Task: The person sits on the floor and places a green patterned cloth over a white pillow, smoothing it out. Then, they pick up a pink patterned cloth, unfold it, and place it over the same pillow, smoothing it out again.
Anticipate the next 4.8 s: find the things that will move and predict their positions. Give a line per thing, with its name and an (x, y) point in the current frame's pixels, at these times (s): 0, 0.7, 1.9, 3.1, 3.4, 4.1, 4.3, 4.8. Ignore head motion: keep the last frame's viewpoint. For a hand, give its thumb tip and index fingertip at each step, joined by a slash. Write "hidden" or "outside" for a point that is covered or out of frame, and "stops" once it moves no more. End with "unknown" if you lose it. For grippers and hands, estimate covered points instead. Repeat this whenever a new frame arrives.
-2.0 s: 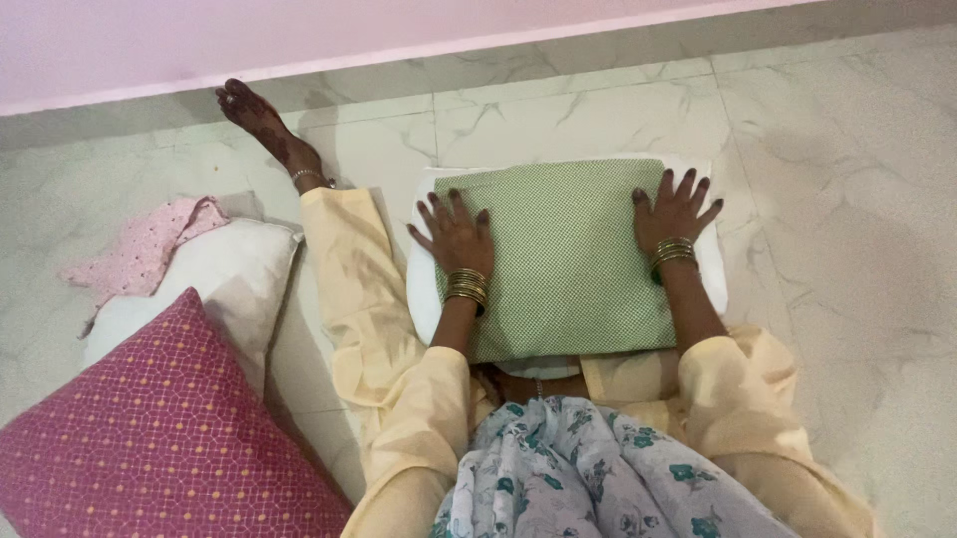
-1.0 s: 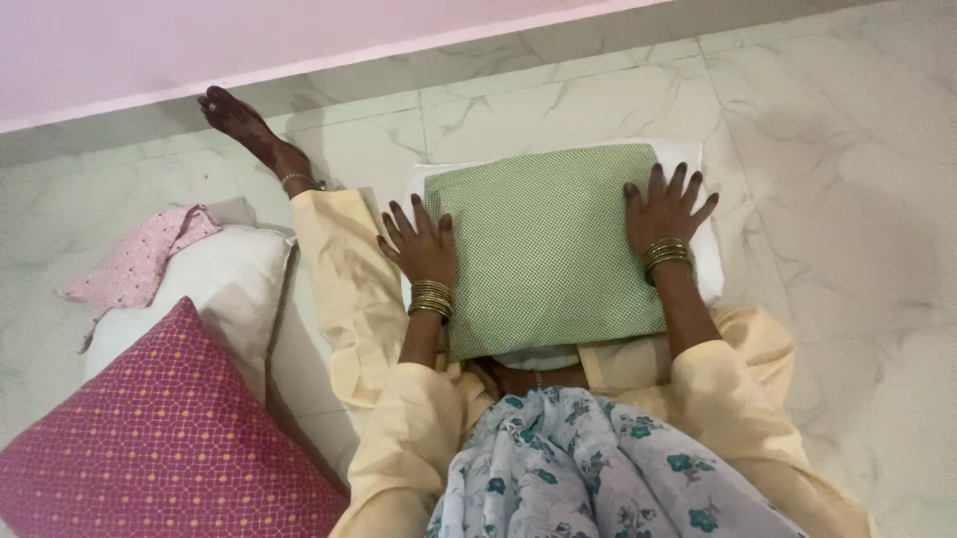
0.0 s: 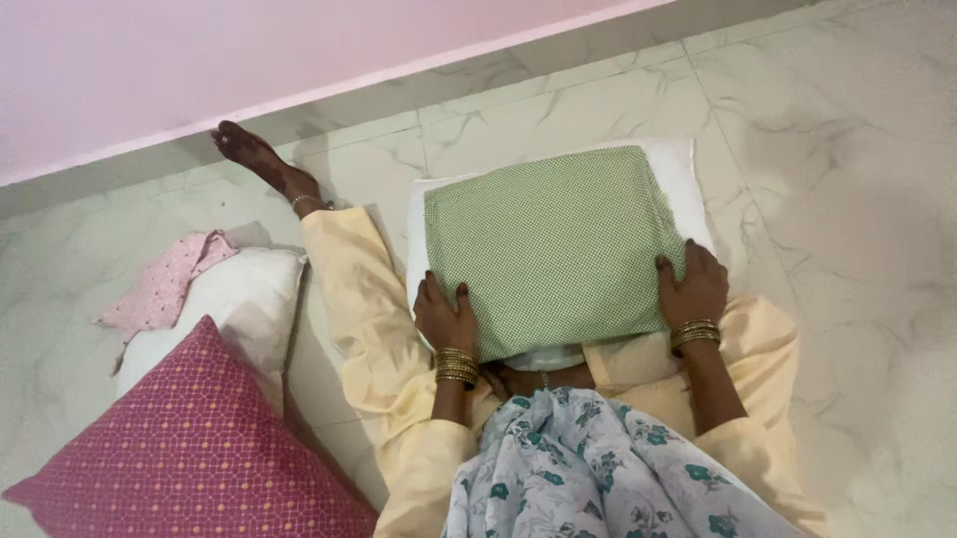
green patterned pillowcase: (553, 251) (573, 303) (546, 234) (553, 242) (552, 243) (547, 243) (548, 252) (552, 243)
left hand: (464, 285)/(429, 269) (423, 332)/(407, 283) (493, 269)/(459, 243) (528, 272)/(504, 239) (529, 267)/(508, 236) (529, 262)/(504, 235) (541, 255)/(523, 219) (539, 256)/(517, 221)
right hand: (660, 260)/(690, 242) (754, 305)/(747, 271) (564, 258)/(587, 218) (509, 247)/(514, 205) (563, 196)/(591, 161) (640, 232)/(667, 208) (541, 262)/(551, 224) (610, 213)/(647, 183)

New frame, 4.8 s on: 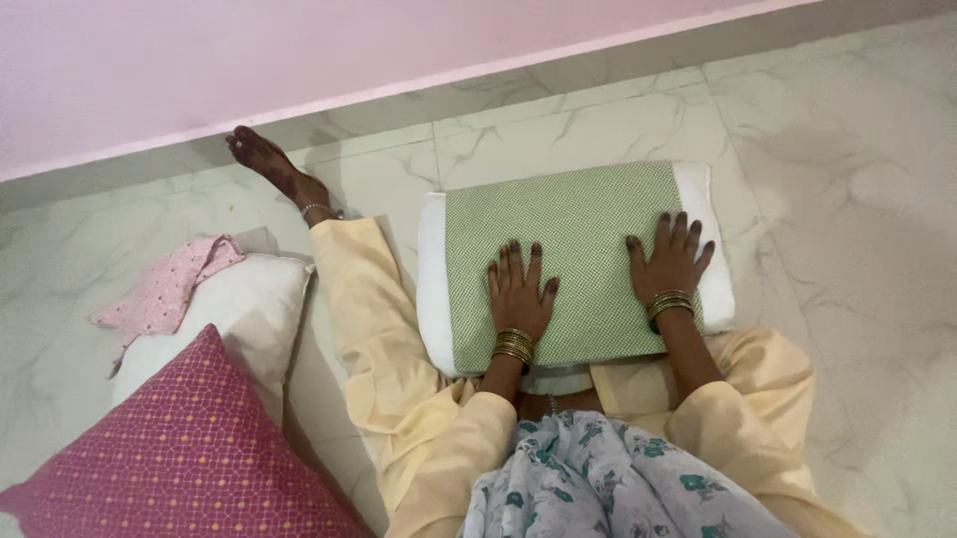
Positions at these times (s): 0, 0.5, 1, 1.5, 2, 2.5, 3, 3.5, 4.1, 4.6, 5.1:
green patterned pillowcase: (568, 266) (573, 266) (568, 263) (563, 272) (567, 261) (564, 277) (578, 262) (577, 159) (563, 263) (555, 264) (559, 278)
left hand: (555, 278)/(534, 243) (553, 285)/(533, 251) (557, 271)/(535, 240) (521, 268)/(490, 238) (519, 230)/(486, 202) (495, 234)/(463, 213) (470, 185)/(468, 188) (397, 194)/(399, 166) (527, 286)/(518, 254) (523, 279)/(493, 250) (561, 285)/(533, 246)
right hand: (627, 239)/(665, 211) (544, 222)/(562, 187) (632, 209)/(661, 182) (603, 258)/(631, 222) (598, 230)/(620, 194) (620, 209)/(648, 182) (660, 172)/(681, 163) (761, 165)/(778, 120) (574, 289)/(577, 261) (631, 264)/(662, 229) (541, 265)/(546, 224)

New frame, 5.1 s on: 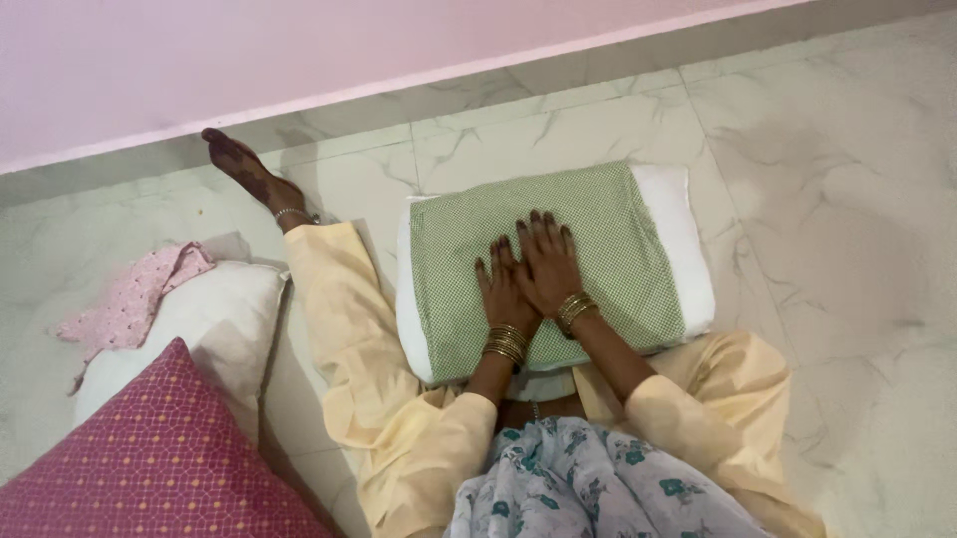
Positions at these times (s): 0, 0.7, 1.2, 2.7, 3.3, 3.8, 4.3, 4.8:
green patterned pillowcase: (541, 272) (545, 264) (542, 258) (606, 302) (547, 254) (539, 253) (548, 253) (553, 261)
left hand: (544, 280)/(515, 240) (534, 276)/(503, 244) (522, 284)/(497, 248) (393, 328)/(382, 277) (524, 260)/(510, 226) (469, 273)/(435, 251) (450, 293)/(411, 267) (525, 267)/(505, 231)
right hand: (523, 259)/(528, 217) (636, 217)/(660, 192) (529, 289)/(534, 247) (834, 251)/(810, 231) (528, 269)/(531, 233) (613, 249)/(658, 220) (659, 285)/(689, 265) (562, 266)/(579, 226)

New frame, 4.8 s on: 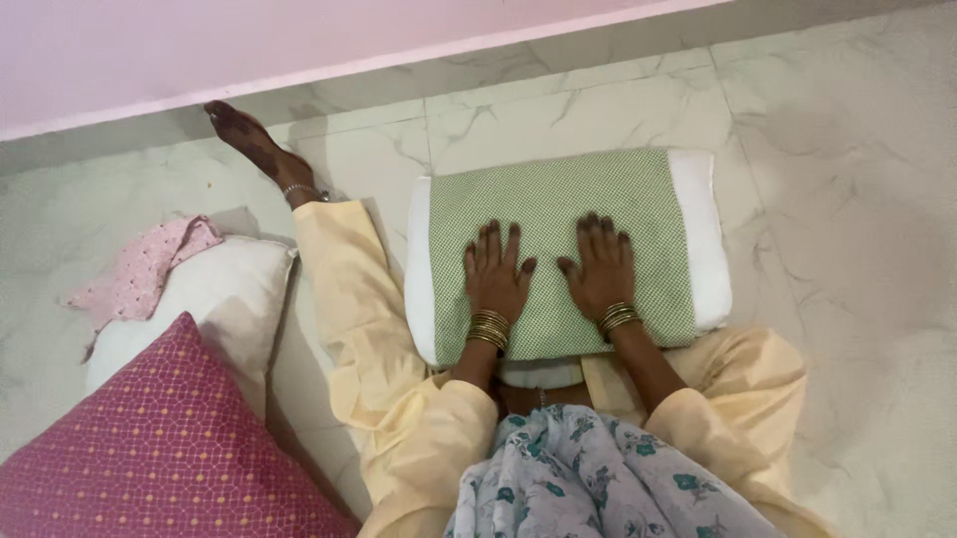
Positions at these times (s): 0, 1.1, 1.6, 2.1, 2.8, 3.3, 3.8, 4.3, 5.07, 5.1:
green patterned pillowcase: (559, 254) (559, 251) (563, 244) (563, 244) (589, 246) (799, 236) outside (899, 250) stops
flat white pillow: (568, 254) (568, 254) (568, 254) (568, 254) (591, 249) (800, 237) (922, 243) (844, 233) stops
magenta patterned pillowcase: (167, 451) (167, 451) (127, 513) (132, 473) (262, 371) (505, 260) (585, 256) (593, 246) (621, 213) (621, 213)
left hand: (530, 259)/(510, 222) (417, 272)/(400, 267) (292, 379)/(213, 398) (285, 378)/(266, 376) (430, 291)/(424, 269) (601, 263)/(614, 247) (638, 323)/(653, 299) (522, 295)/(476, 271) (531, 308)/(508, 300) (525, 308)/(505, 298)
right hand: (568, 258)/(586, 218) (571, 217)/(600, 182) (518, 265)/(537, 226) (481, 292)/(491, 249) (448, 322)/(451, 267) (605, 277)/(627, 229) (774, 276)/(803, 245) (592, 289)/(620, 259) (551, 289)/(568, 256) (547, 301)/(559, 268)

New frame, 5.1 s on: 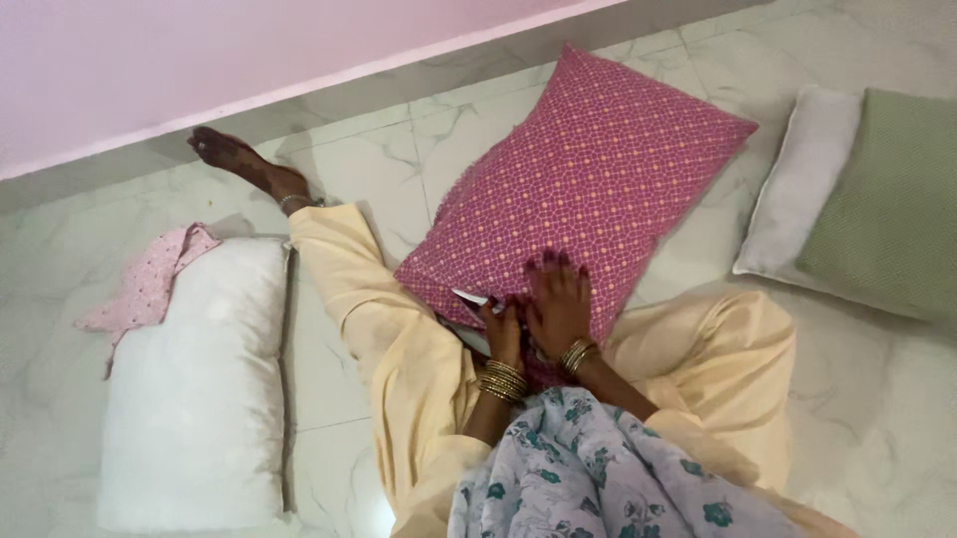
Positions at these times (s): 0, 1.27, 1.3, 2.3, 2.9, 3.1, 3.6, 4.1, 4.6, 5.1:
magenta patterned pillowcase: (580, 202) (581, 186) (579, 186) (591, 182) (600, 179) (592, 181) (594, 179) (594, 179) (605, 172) (600, 174)
plump white pillow: hidden hidden hidden hidden hidden hidden hidden (611, 289) (620, 284) (585, 296)
left hand: (512, 304)/(493, 295) (505, 296)/(502, 287) (502, 292)/(495, 283) (498, 286)/(470, 250) (488, 292)/(484, 276) (491, 300)/(487, 285) (495, 311)/(492, 294) (562, 271)/(555, 236) (563, 293)/(559, 260) (518, 297)/(514, 280)
right hand: (530, 295)/(540, 260) (543, 343)/(547, 314) (542, 343)/(545, 316) (582, 314)/(586, 304) (608, 305)/(600, 302) (609, 305)/(598, 301) (625, 288)/(627, 281) (649, 276)/(668, 261) (670, 255)/(649, 256) (647, 265)/(643, 259)

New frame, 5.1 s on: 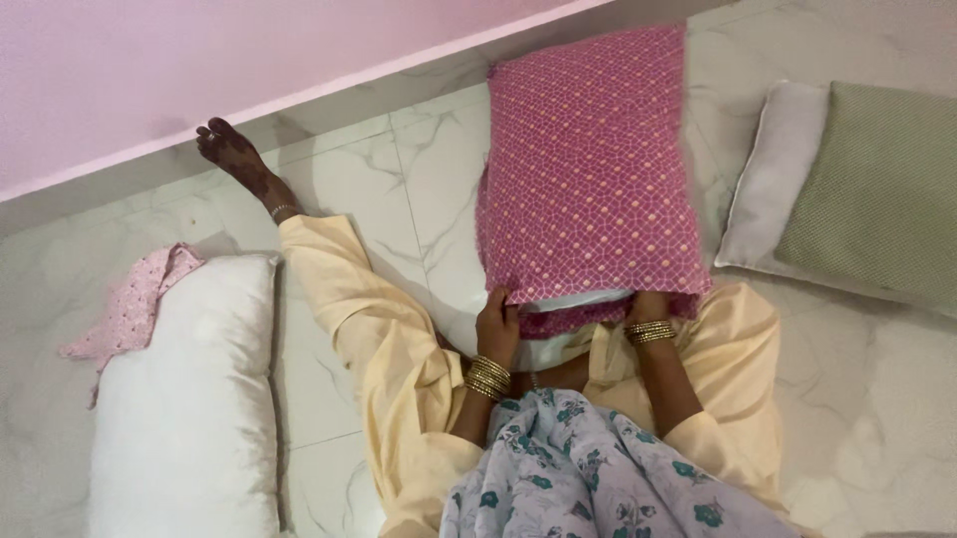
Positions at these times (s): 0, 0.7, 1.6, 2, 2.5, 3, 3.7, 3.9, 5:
magenta patterned pillowcase: (591, 176) (549, 190) (549, 170) (564, 174) (569, 173) (521, 186) (460, 205) (464, 205) (448, 207)
plump white pillow: (580, 299) hidden (575, 297) (602, 286) (635, 268) (619, 274) (560, 299) (566, 305) (523, 323)
left hand: (514, 301)/(509, 285) (594, 297)/(590, 264) (541, 229)/(528, 204) (497, 304)/(482, 292) (501, 294)/(501, 277) (456, 273)/(455, 254) (454, 290)/(411, 270) (481, 289)/(434, 260) (497, 194)/(499, 164)
right hand: (640, 265)/(636, 260) (585, 314)/(589, 284) (598, 326)/(610, 303) (621, 308)/(641, 292) (578, 302)/(576, 295) (647, 340)/(632, 327) (634, 250)/(672, 209) (603, 242)/(644, 199) (514, 414)/(522, 384)

